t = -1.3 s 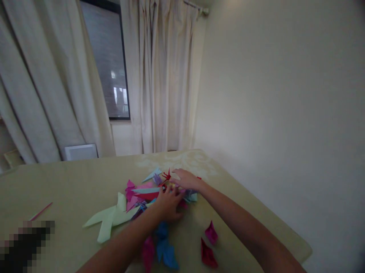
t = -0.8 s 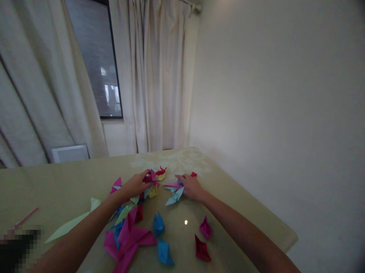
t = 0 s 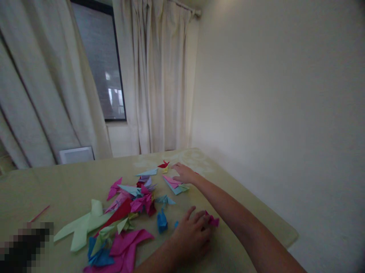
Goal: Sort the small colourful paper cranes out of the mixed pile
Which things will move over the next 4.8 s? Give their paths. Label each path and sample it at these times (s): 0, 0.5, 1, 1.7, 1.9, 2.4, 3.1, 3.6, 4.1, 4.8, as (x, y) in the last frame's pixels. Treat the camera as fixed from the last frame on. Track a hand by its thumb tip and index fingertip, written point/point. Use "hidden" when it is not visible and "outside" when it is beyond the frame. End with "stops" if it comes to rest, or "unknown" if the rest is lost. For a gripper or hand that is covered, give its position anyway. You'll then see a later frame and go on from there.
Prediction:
large magenta paper pinwheel: (123, 250) (127, 257) (133, 248) (144, 228) (146, 235) (135, 235) (153, 211) (182, 192) (182, 164) (184, 166)
small folded magenta origami: (212, 221) (203, 204) (197, 192) (196, 191) (196, 190) (180, 209) (199, 189) (202, 191) stops
small light green origami: hidden hidden hidden (158, 213) hidden hidden hidden hidden (157, 210) (173, 223)
left hand: (212, 249)/(213, 231) (149, 200)/(156, 195) (130, 249)/(132, 219) (141, 215)/(142, 203) (147, 219)/(153, 210) (176, 217)/(178, 208) (149, 204)/(147, 207) (160, 206)/(160, 198) (155, 213)/(157, 207) (168, 224)/(175, 218)
right hand: (173, 180)/(169, 168) (165, 192)/(168, 180) (154, 172)/(153, 170) (182, 178)/(183, 171) (193, 193)/(193, 184) (178, 217)/(179, 208) (191, 187)/(194, 187) (179, 192)/(181, 192) (186, 153)/(188, 153) (173, 216)/(173, 216)

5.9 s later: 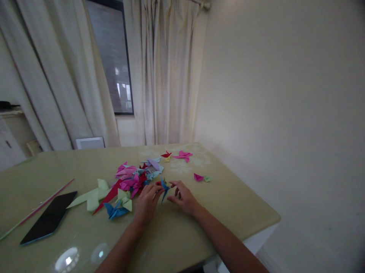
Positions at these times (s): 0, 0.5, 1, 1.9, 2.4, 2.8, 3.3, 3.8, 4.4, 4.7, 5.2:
small blue paper crane: (165, 188) (186, 161) (179, 167) stops
small light green origami: hidden (164, 183) (165, 182) (188, 175) (187, 177) stops
small folded red origami: hidden (159, 179) (159, 179) (159, 178) (164, 185) (188, 171) (194, 177) stops
small folded blue origami: hidden hidden hidden hidden hidden hidden hidden (160, 185) (169, 186) (183, 184) (183, 188)
left hand: (161, 189)/(163, 190) (159, 191)/(162, 181) (163, 196)/(168, 185) (158, 190)/(161, 179) (160, 190)/(162, 186) (154, 188)/(157, 178) (145, 186)/(147, 186) (153, 187)/(156, 186) (156, 185)/(157, 184) (133, 186)/(134, 182) (130, 185)/(132, 182)
right hand: (167, 198)/(168, 182) (188, 164)/(186, 162) (188, 173)/(188, 162) (189, 177)/(189, 175) (170, 191)/(172, 178) (187, 173)/(185, 171) (191, 172)/(190, 174) (170, 188)/(168, 179) (173, 187)/(172, 188) (185, 181)/(186, 183) (180, 185)/(182, 183)

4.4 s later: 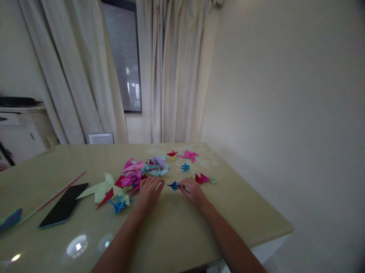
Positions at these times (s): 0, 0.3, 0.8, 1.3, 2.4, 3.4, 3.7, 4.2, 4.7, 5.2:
small folded blue origami: (174, 186) (188, 184) (188, 188) stops
small folded red origami: hidden hidden hidden hidden hidden (168, 191) (172, 185) (185, 183) stops
small folded red origami: hidden hidden hidden hidden (144, 180) (148, 181) (149, 181) (149, 178) (167, 184) (207, 172)
left hand: (161, 183)/(162, 183) (139, 182)/(140, 179) (137, 181)/(138, 178) (143, 176)/(145, 175) (157, 189)/(160, 181) (146, 185)/(148, 176) (145, 186)/(149, 179) (150, 183)/(149, 182) (163, 189)/(165, 189) (162, 184)/(161, 175)
right hand: (178, 187)/(177, 187) (191, 181)/(191, 184) (185, 185)/(187, 184) (185, 181)/(184, 180) (192, 170)/(191, 168) (171, 190)/(172, 184) (173, 187)/(171, 187) (189, 174)/(187, 175) (170, 188)/(169, 177) (201, 169)/(200, 170)

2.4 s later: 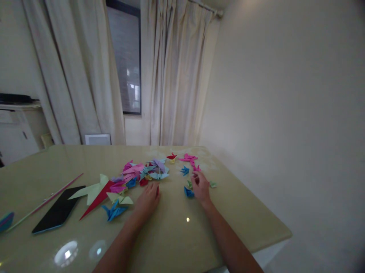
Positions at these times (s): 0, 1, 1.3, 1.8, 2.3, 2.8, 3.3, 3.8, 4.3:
small folded red origami: hidden (168, 194) (173, 188) (186, 186) stops
small folded red origami: (144, 182) (148, 183) (149, 183) (148, 180) (168, 187) (207, 174) hidden hidden hidden
small pale blue paper crane: (159, 176) (159, 176) (159, 176) (159, 176) (159, 176) (161, 176) (177, 183) (193, 170) (207, 170)
left hand: (157, 191)/(160, 183) (146, 187)/(148, 178) (145, 188)/(149, 182) (150, 186)/(149, 184) (164, 191)/(165, 191) (162, 186)/(161, 177) (170, 189)/(176, 184) (153, 183)/(156, 172) (151, 182)/(153, 177)
right hand: (192, 173)/(191, 170) (171, 193)/(172, 187) (173, 189)/(171, 189) (189, 177)/(187, 178) (170, 191)/(170, 180) (202, 171)/(201, 173) (182, 183)/(180, 175) (198, 171)/(195, 170) (189, 178)/(186, 173)

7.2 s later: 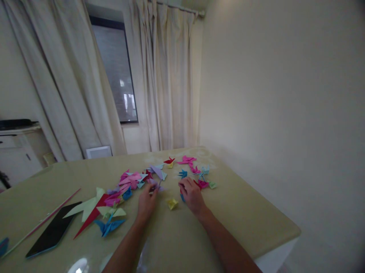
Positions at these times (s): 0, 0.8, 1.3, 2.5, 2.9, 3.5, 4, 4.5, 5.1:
small folded red origami: (196, 186) (196, 186) (196, 186) (196, 186) (196, 186) (193, 187) (189, 192) hidden hidden
small purple paper crane: (156, 186) (177, 193) (190, 174) stops
small folded pale blue origami: (141, 185) (141, 185) hidden (175, 206) (179, 205) (183, 203) (172, 207) stops
small folded pink origami: hidden (149, 179) (149, 179) (149, 179) (149, 179) (149, 179) (157, 182) (167, 185) (186, 185)
left hand: (157, 187)/(157, 184) (172, 193)/(175, 193) (145, 192)/(147, 186) (186, 216)/(182, 190) (191, 221)/(186, 191) (185, 208)/(187, 194) (155, 186)/(155, 180) (165, 192)/(170, 191) (142, 187)/(143, 178)
right hand: (179, 186)/(176, 187) (175, 193)/(173, 185) (194, 174)/(199, 162) unknown

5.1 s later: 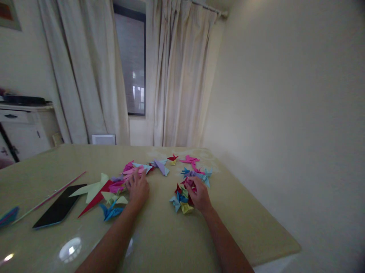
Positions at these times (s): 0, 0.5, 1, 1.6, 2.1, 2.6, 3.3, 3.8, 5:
small folded pink origami: (190, 184) (188, 195) stops
small pink paper crane: hidden hidden hidden hidden (173, 184) (200, 174) (199, 176) hidden hidden
small folded blue origami: hidden hidden hidden (130, 187) (131, 193) (146, 192) (166, 192) (187, 182) (189, 190)
larger blue paper crane: (111, 212) (111, 212) (111, 212) (111, 212) (111, 212) (111, 212) (111, 212) hidden (206, 172)
pale green paper crane: (114, 199) (114, 199) (114, 199) (114, 199) (114, 199) (114, 199) (114, 199) hidden (138, 201)
left hand: (145, 180)/(146, 170) (143, 181)/(142, 179) (141, 185)/(145, 184) (140, 187)/(146, 184) (167, 185)/(168, 182) (134, 191)/(138, 184) (165, 194)/(173, 180) (137, 199)/(134, 189) (139, 200)/(135, 191)
right hand: (186, 183)/(185, 182) (188, 183)/(187, 184) (190, 182)/(188, 184) (186, 184)/(184, 186) (177, 188)/(178, 178) (197, 176)/(202, 168) (173, 190)/(173, 184) (191, 177)/(190, 178) (201, 175)/(206, 169)

